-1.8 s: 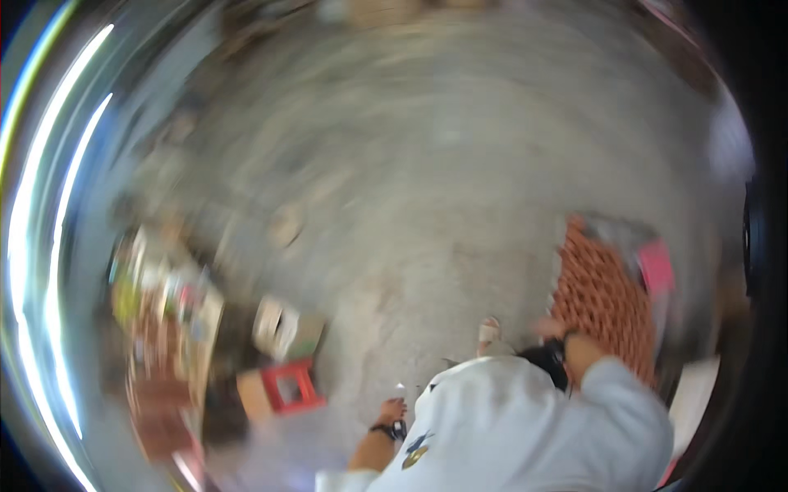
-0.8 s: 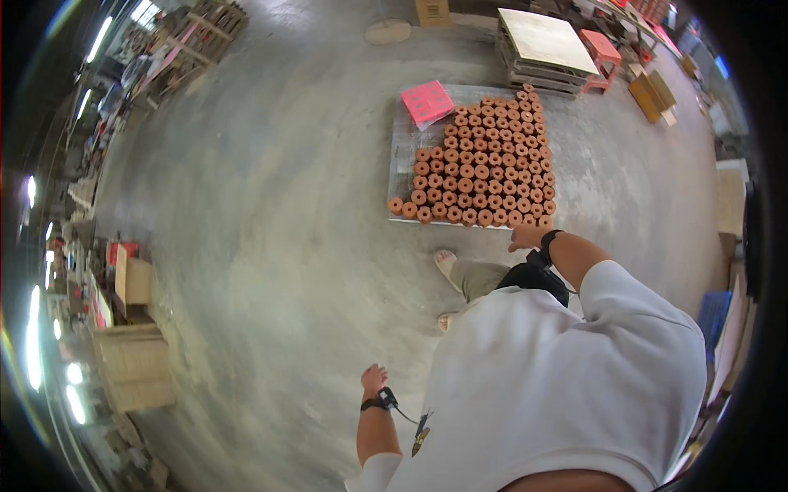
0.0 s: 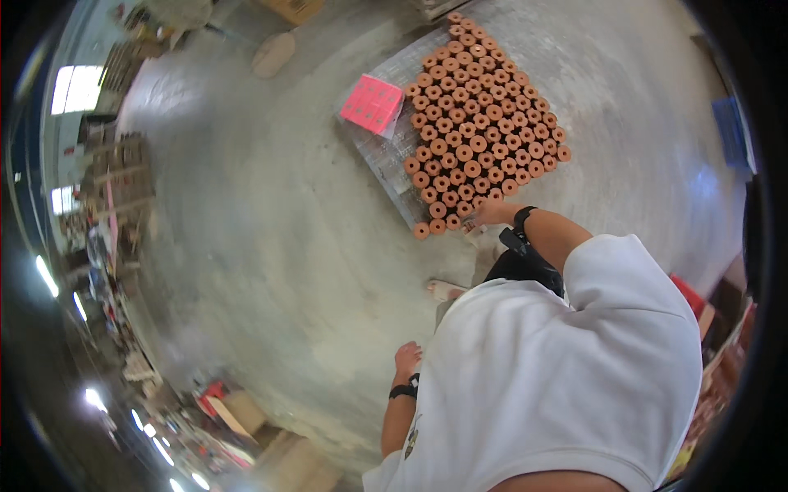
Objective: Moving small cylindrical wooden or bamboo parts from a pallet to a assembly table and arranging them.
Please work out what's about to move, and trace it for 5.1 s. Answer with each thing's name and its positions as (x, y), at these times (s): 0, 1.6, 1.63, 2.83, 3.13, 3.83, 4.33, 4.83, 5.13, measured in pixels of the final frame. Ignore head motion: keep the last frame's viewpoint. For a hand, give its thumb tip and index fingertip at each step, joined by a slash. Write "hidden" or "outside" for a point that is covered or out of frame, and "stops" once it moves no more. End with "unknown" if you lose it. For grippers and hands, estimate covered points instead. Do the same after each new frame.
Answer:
left hand: (415, 345)/(417, 343) (322, 205)/(322, 205) (321, 202)/(321, 202) (347, 198)/(347, 195) (394, 241)/(394, 233) (423, 246)/(408, 235) (418, 233)/(419, 220) (418, 223)/(423, 204) (417, 219)/(434, 208)
right hand: (477, 227)/(483, 221) (446, 270)/(446, 275) (444, 271)/(444, 275) (423, 293)/(433, 294) (433, 280)/(442, 278) (429, 243)/(441, 247) (434, 240)/(441, 243) (430, 238)/(440, 245) (435, 243)/(457, 246)

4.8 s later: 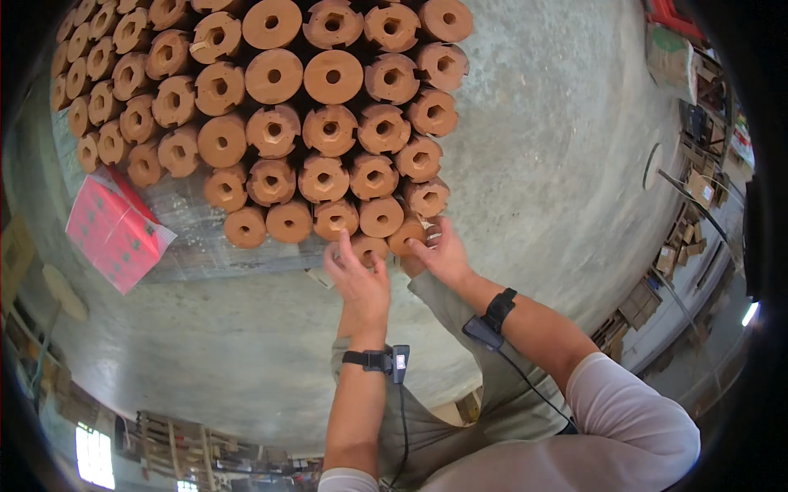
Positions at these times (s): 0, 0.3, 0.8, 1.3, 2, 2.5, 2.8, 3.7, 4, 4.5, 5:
bunch of three brown wooden cylinders: (362, 230) (369, 227) (368, 224) (369, 223) (358, 237) (351, 258) (343, 293) (335, 312) (328, 312) (319, 310) (319, 307)
bunch of four brown wooden cylinders: (405, 193) (411, 192) (411, 192) (411, 192) (414, 193) (413, 192) (410, 182) (403, 168) stops
left hand: (376, 256)/(344, 231) (369, 257)/(365, 218) (367, 256)/(383, 221) (377, 249)/(383, 221) (370, 259)/(373, 232) (369, 282)/(354, 252) (361, 311)/(335, 288) (360, 324)/(333, 303) (357, 325)/(328, 303) (350, 323)/(321, 302) (350, 320)/(321, 300)
right hand: (412, 242)/(428, 220) (428, 240)/(457, 202) (431, 234)/(460, 185) (429, 227)/(399, 191) (418, 249)/(426, 223) (418, 241)/(424, 222) (404, 214)/(411, 205) (409, 210)/(391, 174) stops

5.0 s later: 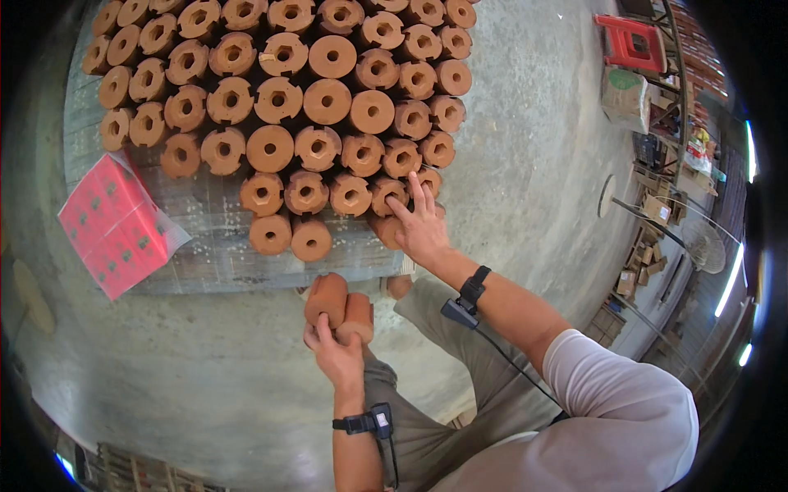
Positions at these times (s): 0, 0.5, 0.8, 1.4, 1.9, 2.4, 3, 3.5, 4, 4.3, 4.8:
bunch of three brown wooden cylinders: (337, 311) (342, 313) (333, 324) (298, 410) (338, 487) hidden hidden hidden hidden hidden hidden
bunch of four brown wooden cylinders: (401, 193) (407, 193) (411, 216) (464, 251) (471, 203) (428, 204) (101, 247) (50, 235) hidden hidden hidden
left hand: (350, 335)/(323, 315) (354, 337)/(327, 317) (348, 347)/(319, 328) (319, 412)/(282, 407) (377, 479)/(349, 475) (256, 488)/(251, 489) (136, 481)/(133, 481) unknown
right hand: (405, 235)/(390, 203) (410, 233)/(399, 204) (418, 246)/(412, 218) (468, 265)/(473, 227) (449, 224)/(454, 199) (419, 221)/(426, 199) (94, 285)/(77, 237) (32, 265)/(32, 208) unknown

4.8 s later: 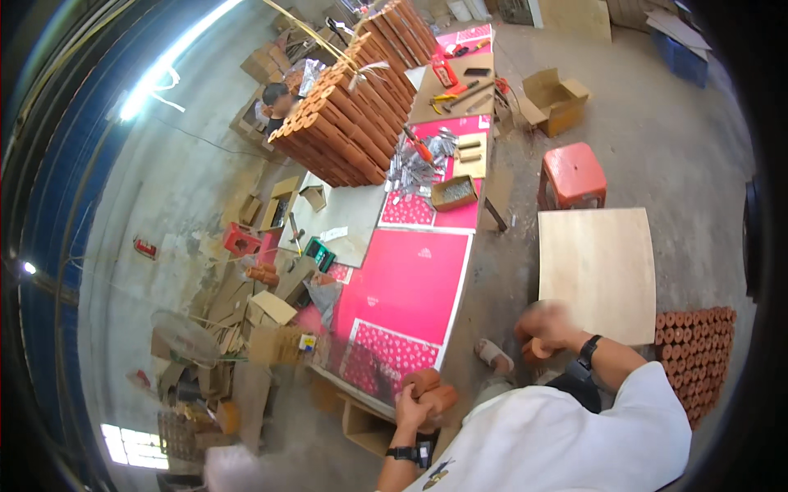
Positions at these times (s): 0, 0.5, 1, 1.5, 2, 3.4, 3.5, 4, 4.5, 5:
bunch of three brown wooden cylinders: (426, 394) (398, 335) (385, 306) (379, 254) (379, 252) (378, 242) (377, 240) stops
bunch of four brown wooden cylinders: (538, 332) (485, 292) (413, 248) (400, 220) (388, 214) (383, 204) stops
left hand: (429, 406)/(412, 387) (409, 345)/(393, 330) (400, 314)/(382, 305) (395, 267)/(379, 260) (393, 267)/(376, 262) (392, 251)/(374, 253) (391, 252)/(373, 253) (416, 296)/(403, 303) (452, 348)/(445, 357) (442, 343)/(437, 346)
right hand: (539, 348)/(533, 325) (496, 294)/(483, 284) (433, 256)/(415, 255) (410, 240)/(405, 241) (400, 236)/(395, 235) (409, 234)/(397, 227) (429, 242)/(422, 239) (450, 236)/(448, 232) (444, 220)/(443, 217) (445, 200)/(440, 194)

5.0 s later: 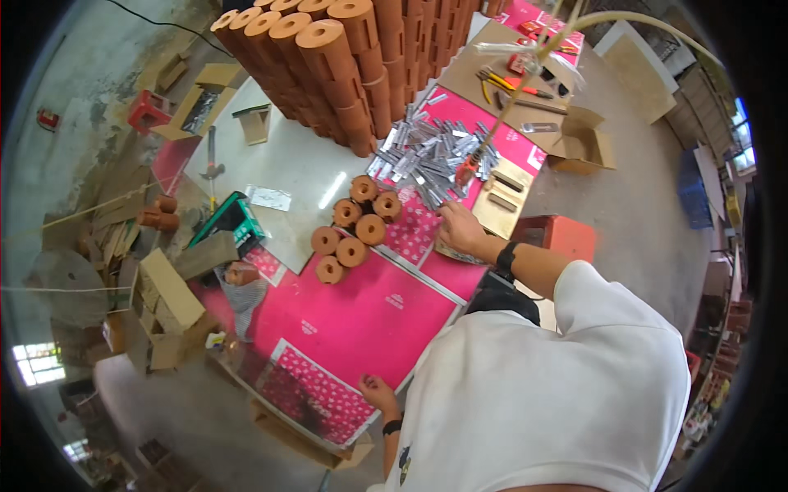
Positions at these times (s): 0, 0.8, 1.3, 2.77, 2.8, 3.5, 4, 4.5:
left hand: (374, 377)/(367, 375) (388, 391)/(384, 390) (379, 375)/(370, 375) (336, 272)/(331, 250) (336, 271)/(332, 250) (331, 275)/(326, 251) (313, 269)/(308, 252) (325, 276)/(297, 267)
right hand: (444, 231)/(440, 216) (479, 253)/(481, 252) (484, 254)/(492, 251) (387, 212)/(371, 200) (387, 212)/(371, 199) (394, 220)/(375, 200) stops

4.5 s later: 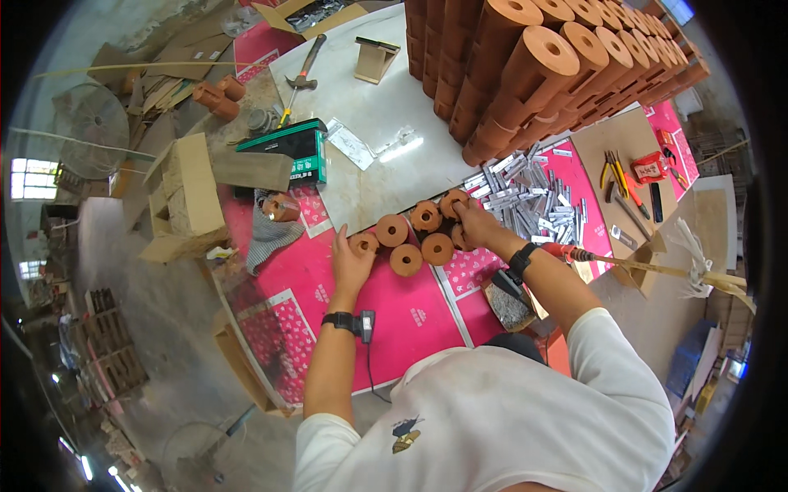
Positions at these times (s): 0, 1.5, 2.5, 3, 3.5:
bunch of three brown wooden cylinders: (387, 245) (399, 260) (399, 260) hidden hidden
bunch of four brown wooden cylinders: (445, 226) (415, 211) (415, 211) hidden hidden
left hand: (367, 251)/(344, 226) (384, 391)/(365, 391) (391, 394)/(391, 395) (400, 414)/(400, 411) (406, 436)/(410, 435)
right hand: (461, 235)/(456, 207) (443, 306)/(437, 286) (405, 348)/(393, 336) (359, 381)/(347, 372) (351, 407)/(342, 400)

